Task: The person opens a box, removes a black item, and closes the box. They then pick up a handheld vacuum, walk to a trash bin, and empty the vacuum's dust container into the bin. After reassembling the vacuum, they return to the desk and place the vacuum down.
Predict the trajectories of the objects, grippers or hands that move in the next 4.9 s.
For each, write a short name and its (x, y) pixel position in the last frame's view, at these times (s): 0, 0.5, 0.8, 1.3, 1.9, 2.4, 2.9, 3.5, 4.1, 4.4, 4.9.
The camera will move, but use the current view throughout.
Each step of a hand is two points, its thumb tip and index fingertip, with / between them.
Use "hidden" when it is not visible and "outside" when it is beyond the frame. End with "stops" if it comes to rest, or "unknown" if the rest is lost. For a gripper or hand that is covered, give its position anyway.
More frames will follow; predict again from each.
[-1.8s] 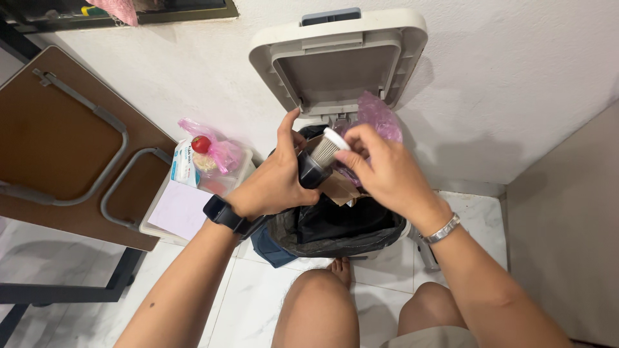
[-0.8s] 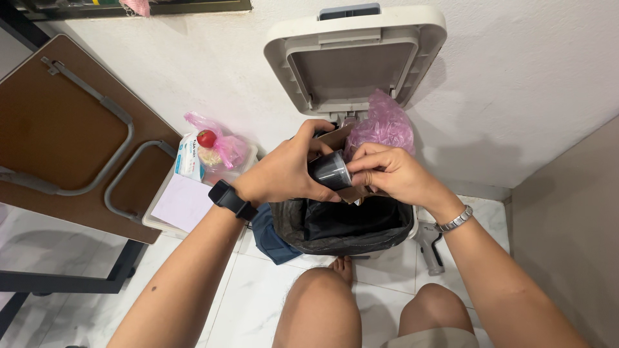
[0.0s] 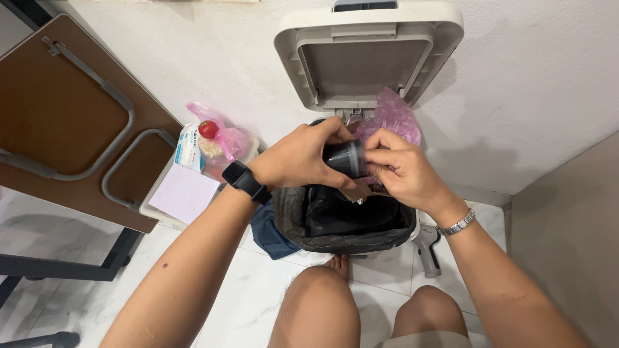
dark vacuum dust container with nozzle: (338, 159) (339, 157) (342, 155) (308, 135) (323, 146) (343, 137) (343, 141) (376, 135) (368, 126) (364, 130) (366, 134)
white handheld vacuum body: (427, 244) (427, 244) (427, 244) (427, 244) (427, 244) (427, 244) (428, 238) (492, 143) (434, 120) (429, 123) (430, 129)
left hand: (350, 190)/(346, 139) (354, 185)/(349, 136) (353, 182)/(349, 135) (327, 157)/(311, 120) (336, 121)/(342, 136) (359, 161)/(356, 106) (357, 167)/(359, 112) (391, 164)/(384, 116) (388, 145)/(378, 108) (378, 156)/(369, 102) (374, 161)/(369, 114)
right hand: (369, 168)/(360, 162) (377, 166)/(366, 164) (376, 161)/(362, 156) (376, 151)/(371, 143) (367, 144)/(367, 132) (420, 146)/(414, 137) (420, 264)/(434, 259) (470, 200)/(473, 164) (434, 177)/(443, 126) (424, 182)/(422, 140) (414, 184)/(421, 150)

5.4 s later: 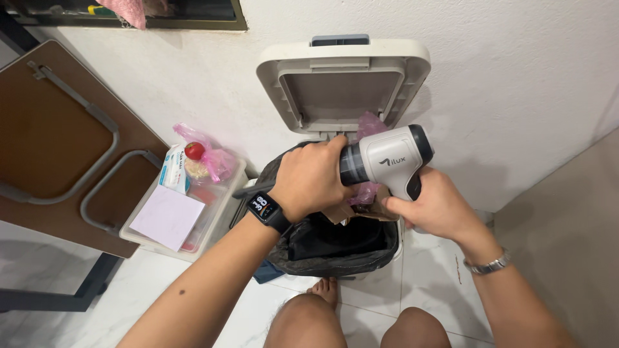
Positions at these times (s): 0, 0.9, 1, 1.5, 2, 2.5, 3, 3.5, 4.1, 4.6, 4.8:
dark vacuum dust container with nozzle: (348, 165) (383, 141) (401, 133) (363, 138) (320, 150) (316, 160) (324, 137) (309, 150) (299, 168) (308, 165) (314, 164)
white handheld vacuum body: (396, 161) (464, 143) (476, 144) (423, 158) (372, 154) (362, 163) (379, 148) (358, 154) (344, 171) (355, 164) (365, 163)
brown cardboard scrap: (353, 210) (353, 210) (353, 210) (343, 203) (340, 209) (335, 215) (338, 207) (335, 219) (329, 216) (337, 214) (334, 212)
crumpled pink plastic bag: (365, 191) (365, 191) (365, 191) (365, 191) (340, 179) (341, 188) (349, 175) (342, 183) (336, 190) (348, 202) (349, 197)
left hand: (352, 190)/(342, 150) (326, 163)/(315, 135) (315, 154)/(305, 120) (320, 211)/(325, 167) (322, 215)/(326, 192) (334, 194)/(321, 200) (336, 190)/(337, 182) (349, 205)/(337, 195) (347, 219)/(340, 209) (344, 210)/(337, 200) (347, 206)/(331, 202)
right hand: (389, 202)/(394, 198) (432, 189)/(435, 178) (433, 187)/(435, 170) (387, 192)/(388, 171) (353, 181)/(362, 168) (348, 199)/(373, 173) (359, 179)/(368, 171) (345, 180)/(347, 179) (336, 191)/(340, 185) (345, 193)/(359, 174) (355, 199)/(378, 184)

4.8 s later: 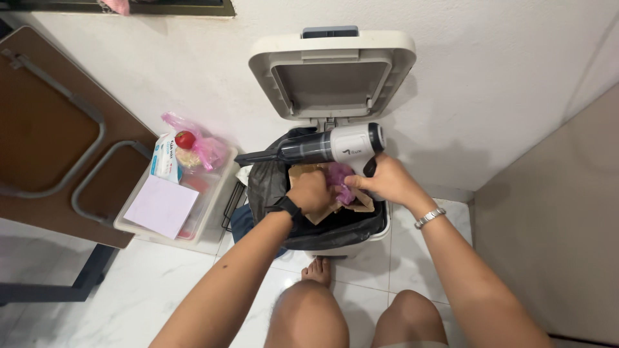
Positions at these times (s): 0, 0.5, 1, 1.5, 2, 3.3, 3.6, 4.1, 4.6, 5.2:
dark vacuum dust container with nozzle: (304, 149) (346, 100) (355, 68) (327, 130) (327, 128) hidden hidden hidden hidden hidden
white handheld vacuum body: (356, 147) (454, 115) (423, 109) (380, 147) (383, 144) hidden hidden hidden hidden hidden
beige trash bin lid: (332, 76) (323, 74) (334, 167) (325, 172) (332, 172) hidden hidden hidden hidden hidden
brown cardboard scrap: (325, 196) (310, 198) hidden hidden hidden hidden hidden hidden hidden hidden
left hand: (339, 190)/(322, 186) (284, 161)/(276, 125) (332, 243)/(320, 176) (339, 239)/(324, 182) (343, 245)/(322, 182) unknown
right hand: (346, 183)/(369, 167) (399, 171)/(392, 137) (385, 135)/(382, 133) (353, 171)/(355, 167) (353, 171)/(357, 165) unknown

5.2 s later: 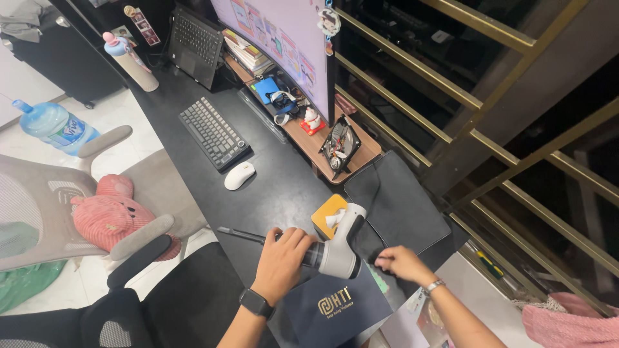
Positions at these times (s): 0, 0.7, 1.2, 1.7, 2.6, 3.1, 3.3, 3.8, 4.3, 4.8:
dark vacuum dust container with nozzle: (309, 253) (304, 243) (307, 239) (309, 242) (360, 220) (366, 215) (367, 218) (357, 225) (360, 222) (368, 227)
white handheld vacuum body: (340, 254) (336, 254) (337, 249) (339, 252) (400, 233) (399, 234) (400, 235) (386, 245) (389, 241) (399, 245)
black charging cable: (372, 228) (392, 189) (395, 185) (395, 187) (406, 188) (400, 196) stops
yellow-topped tissue box: (331, 216) (331, 216) (331, 216) (331, 216) (325, 227) (308, 225) (292, 225) (287, 227) stops
left hand: (299, 257)/(315, 239) (296, 239)/(308, 233) (300, 237)/(309, 231) (303, 242)/(312, 233) (335, 256)/(334, 239) (312, 255)/(311, 229) (297, 254)/(295, 228) (282, 264)/(281, 262) (289, 267)/(290, 268) (284, 266)/(288, 271)
right hand: (378, 261)/(378, 263) (389, 207)/(378, 211) (381, 208)/(372, 207) (379, 209)/(369, 208) (417, 204)/(418, 198) (420, 207)/(420, 204) (418, 209)/(420, 207) (402, 223)/(406, 220) (405, 217)/(406, 217) (412, 222)/(421, 240)

